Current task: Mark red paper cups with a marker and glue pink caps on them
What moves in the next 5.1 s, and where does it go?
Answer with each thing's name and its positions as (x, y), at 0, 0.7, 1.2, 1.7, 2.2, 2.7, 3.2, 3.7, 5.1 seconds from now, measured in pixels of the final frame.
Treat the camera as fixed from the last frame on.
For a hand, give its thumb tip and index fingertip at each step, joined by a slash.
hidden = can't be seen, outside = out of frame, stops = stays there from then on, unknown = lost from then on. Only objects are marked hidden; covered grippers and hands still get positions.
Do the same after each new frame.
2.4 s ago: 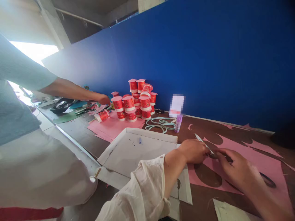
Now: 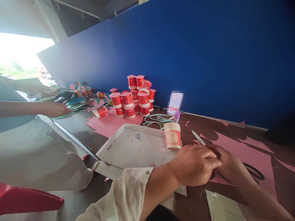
stack of red paper cups: (173, 136) (202, 141) (214, 139) (209, 142) (203, 141) (240, 138) (261, 144) (261, 131) (261, 131)
red paper cup with gold emblem: hidden hidden hidden hidden hidden (205, 144) (209, 152) (204, 141) (233, 140)
left hand: (211, 163)/(219, 162) (201, 162)/(202, 143) (193, 147)/(200, 141) (189, 145)/(193, 145) (193, 153)/(192, 153) (191, 153)/(188, 151) (194, 159)/(193, 157) (203, 151)/(197, 149) (218, 146)/(224, 148)
right hand: (209, 152)/(205, 147) (211, 146)/(206, 152) (208, 143)/(210, 145) (211, 146)/(212, 136) (196, 150)/(213, 131) (224, 145)/(254, 134) (250, 147)/(286, 144) (228, 142)/(222, 136) (243, 138)/(228, 138)

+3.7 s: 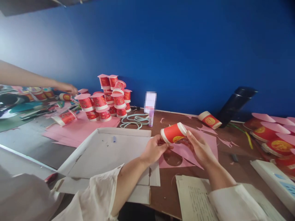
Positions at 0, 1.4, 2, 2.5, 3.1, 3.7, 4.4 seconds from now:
red paper cup with gold emblem: (174, 133) (192, 130) (166, 126) (165, 126) (169, 126) (172, 127) (170, 131)
white marker pen: (171, 131) (171, 131) (171, 131) (174, 134) (188, 126) (185, 126) (181, 127)
left hand: (172, 143)/(169, 141) (182, 136)/(187, 137) (167, 125)/(168, 125) (167, 126)/(166, 126) (173, 131)/(171, 129) (171, 131)/(171, 133) (179, 141)/(179, 146)
right hand: (189, 131)/(186, 127) (198, 127)/(190, 129) (197, 132)/(195, 132) (172, 135)/(176, 136) (183, 132)/(186, 131) (180, 134)/(183, 130) (178, 136)/(180, 132)

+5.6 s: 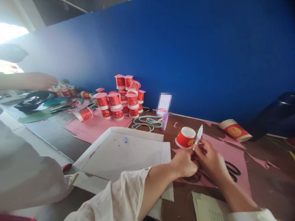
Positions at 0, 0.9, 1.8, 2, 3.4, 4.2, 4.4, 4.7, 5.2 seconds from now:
red paper cup with gold emblem: hidden (186, 135) (192, 139) (212, 135) (202, 139) (213, 147) (209, 142) (202, 137) (195, 143)
white marker pen: (198, 136) (215, 143) (208, 141) (244, 146) hidden hidden hidden (217, 141) (213, 146)
right hand: (195, 145)/(195, 142) (210, 140)/(204, 137) (190, 137)/(200, 131) (222, 133)/(219, 130) (218, 137)/(197, 133) (232, 141)/(202, 136) (229, 138)/(202, 135) (225, 138)/(203, 132) (200, 144)/(201, 133)

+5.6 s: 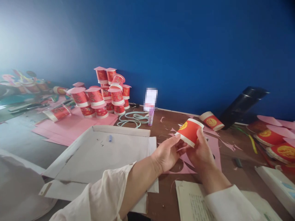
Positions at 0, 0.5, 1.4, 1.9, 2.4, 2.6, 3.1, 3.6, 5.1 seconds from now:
red paper cup with gold emblem: (189, 132) (174, 126) (173, 125) (175, 125) stops
white marker pen: (206, 139) (205, 135) (200, 147) (198, 145) (197, 144) stops
left hand: (180, 132)/(183, 135) (171, 130)/(173, 131) (175, 132)/(175, 133) (176, 133)/(176, 135) (178, 133)/(177, 136) (178, 134)/(178, 136) (179, 134)/(179, 136) stops
right hand: (199, 127)/(187, 125) (196, 131)/(200, 125) (186, 138)/(186, 134) (183, 139)/(182, 135) (182, 138)/(182, 135) (183, 138)/(183, 135) stops

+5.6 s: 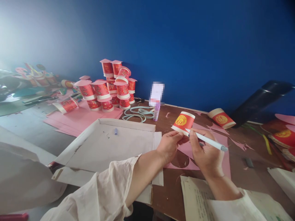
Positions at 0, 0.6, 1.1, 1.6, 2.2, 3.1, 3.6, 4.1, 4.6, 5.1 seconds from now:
left hand: (188, 132)/(187, 134) (188, 131)/(187, 133) (187, 129)/(187, 133) (187, 129)/(187, 133) (181, 130)/(183, 132) (185, 131)/(185, 132) (183, 131)/(187, 131) (181, 131)/(186, 129) stops

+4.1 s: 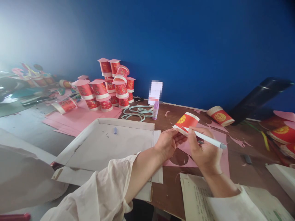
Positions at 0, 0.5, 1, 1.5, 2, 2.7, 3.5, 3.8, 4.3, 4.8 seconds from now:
white marker pen: (205, 138) (205, 138) (206, 138) (206, 138) (207, 139) (207, 138) (208, 139) (209, 139) stops
left hand: (180, 129)/(185, 128) (179, 129)/(184, 127) (178, 129)/(184, 127) (176, 128)/(183, 127) (176, 127)/(182, 127) (175, 127)/(181, 126) (174, 126)/(181, 125) stops

